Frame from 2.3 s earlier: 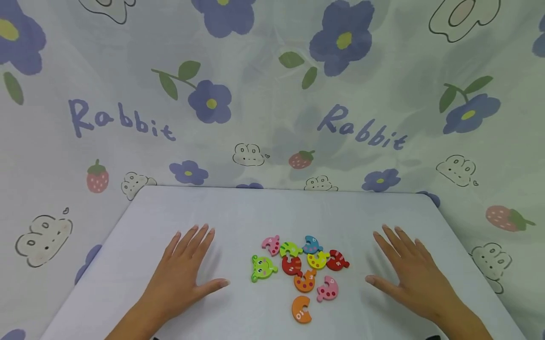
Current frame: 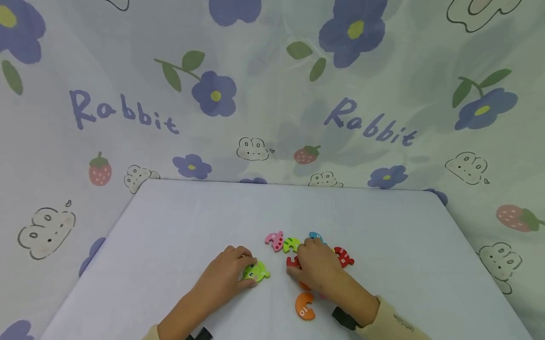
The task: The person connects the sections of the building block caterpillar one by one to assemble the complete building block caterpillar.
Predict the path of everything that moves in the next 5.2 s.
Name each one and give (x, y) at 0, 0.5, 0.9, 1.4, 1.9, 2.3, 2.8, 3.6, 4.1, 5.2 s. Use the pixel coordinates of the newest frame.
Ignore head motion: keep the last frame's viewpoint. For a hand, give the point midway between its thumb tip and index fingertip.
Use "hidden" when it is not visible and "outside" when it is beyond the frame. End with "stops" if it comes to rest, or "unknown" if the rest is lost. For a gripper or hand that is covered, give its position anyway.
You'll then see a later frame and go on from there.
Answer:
green caterpillar head block: (255, 272) (251, 274) (245, 271) (243, 271) (242, 271) (242, 270) (241, 270) (240, 270) (240, 270) (239, 275)
red number 2 block: (294, 264) (290, 263) (278, 265) (260, 274) (258, 277) (258, 276) (259, 275) (259, 275) (259, 275) (256, 284)
light pink dotted block: (275, 241) (275, 241) (275, 241) (275, 241) (275, 241) (275, 241) (275, 241) (274, 247) (281, 262) (279, 258)
left hand: (251, 277) (247, 277) (241, 276) (240, 276) (240, 275) (239, 275) (239, 274) (239, 272) (239, 272) (237, 278)
right hand: (291, 273) (286, 269) (271, 270) (253, 282) (253, 284) (253, 285) (266, 259) (271, 251) (279, 264) (304, 290)

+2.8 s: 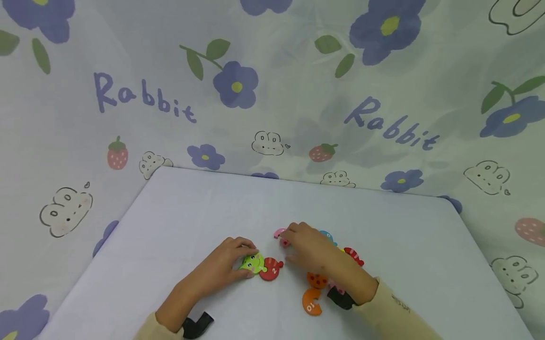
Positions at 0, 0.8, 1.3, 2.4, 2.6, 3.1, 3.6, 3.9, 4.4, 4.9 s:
red number 2 block: (271, 270) (271, 270) (271, 270) (267, 278) (263, 280) stops
orange dotted block: (318, 278) (318, 278) (318, 278) (321, 278) (320, 277) (300, 273) (277, 280) stops
light pink dotted block: (283, 236) (284, 243) (292, 258) stops
right hand: (278, 254) (282, 246) (290, 260) (314, 288) (311, 287) (289, 283) (267, 288) (266, 285) (287, 266) (285, 265)

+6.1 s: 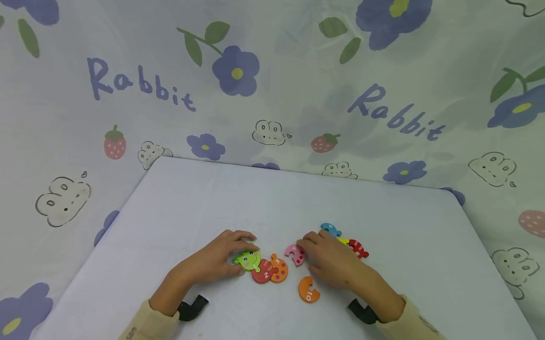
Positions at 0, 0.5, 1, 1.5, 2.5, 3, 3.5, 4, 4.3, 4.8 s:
green caterpillar head block: (249, 260) (249, 260) (249, 259) (249, 259) (249, 254) (250, 249) stops
red number 2 block: (262, 272) (262, 272) (262, 272) (262, 272) (260, 272) (257, 267) stops
orange dotted block: (278, 270) (278, 270) (278, 270) (278, 270) (277, 273) (272, 273) (268, 273) stops
light pink dotted block: (295, 254) (296, 253) (295, 254) (292, 252) (277, 255) stops
left hand: (246, 263) (246, 263) (245, 263) (245, 263) (245, 258) (246, 253) stops
right hand: (298, 259) (310, 251) (292, 260) (283, 258) (270, 264) (270, 262) (269, 263) (273, 261) stops

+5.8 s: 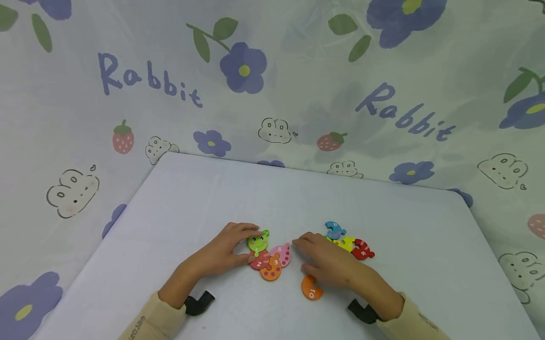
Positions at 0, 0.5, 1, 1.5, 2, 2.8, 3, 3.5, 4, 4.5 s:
green striped block: (325, 242) (325, 242) (326, 246) (325, 245) (313, 244) (291, 247) stops
right hand: (292, 260) (311, 254) (323, 255) (319, 250) (306, 249) (281, 254) (286, 252) (305, 261) (316, 270) (332, 241)

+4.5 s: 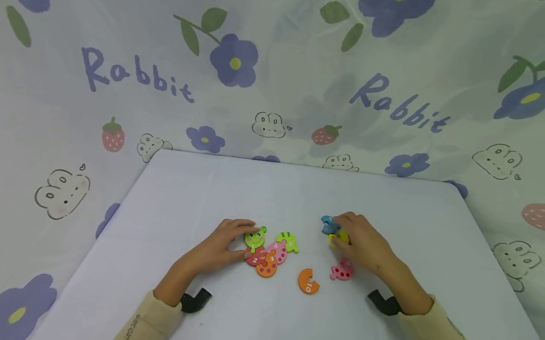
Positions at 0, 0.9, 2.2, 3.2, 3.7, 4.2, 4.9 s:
blue block: (330, 225) (316, 232) (299, 252) stops
pink dotted block: (342, 270) (342, 270) (342, 270) (342, 270) (341, 274) (335, 280) (335, 278)
right hand: (328, 236) (308, 237) (295, 260) (332, 250) (324, 279) (323, 287) (330, 273)

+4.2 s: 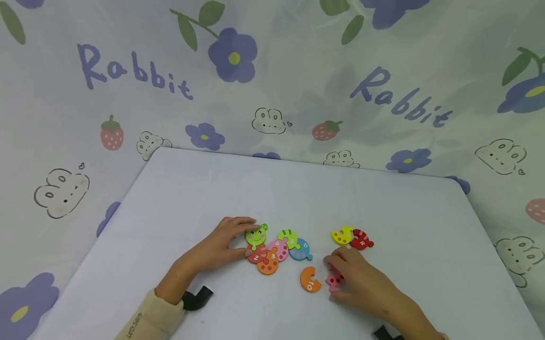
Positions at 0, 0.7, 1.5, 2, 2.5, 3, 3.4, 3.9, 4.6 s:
yellow dotted block: (342, 236) (342, 236) (328, 244) (313, 260) stops
pink dotted block: (336, 278) (335, 276) (335, 276) (335, 276) (335, 276) (335, 276) (336, 277) (337, 273) (344, 264)
right hand: (324, 284) (331, 270) (321, 249) (306, 266) (303, 266) (317, 267) (324, 282) (329, 280) (334, 270)

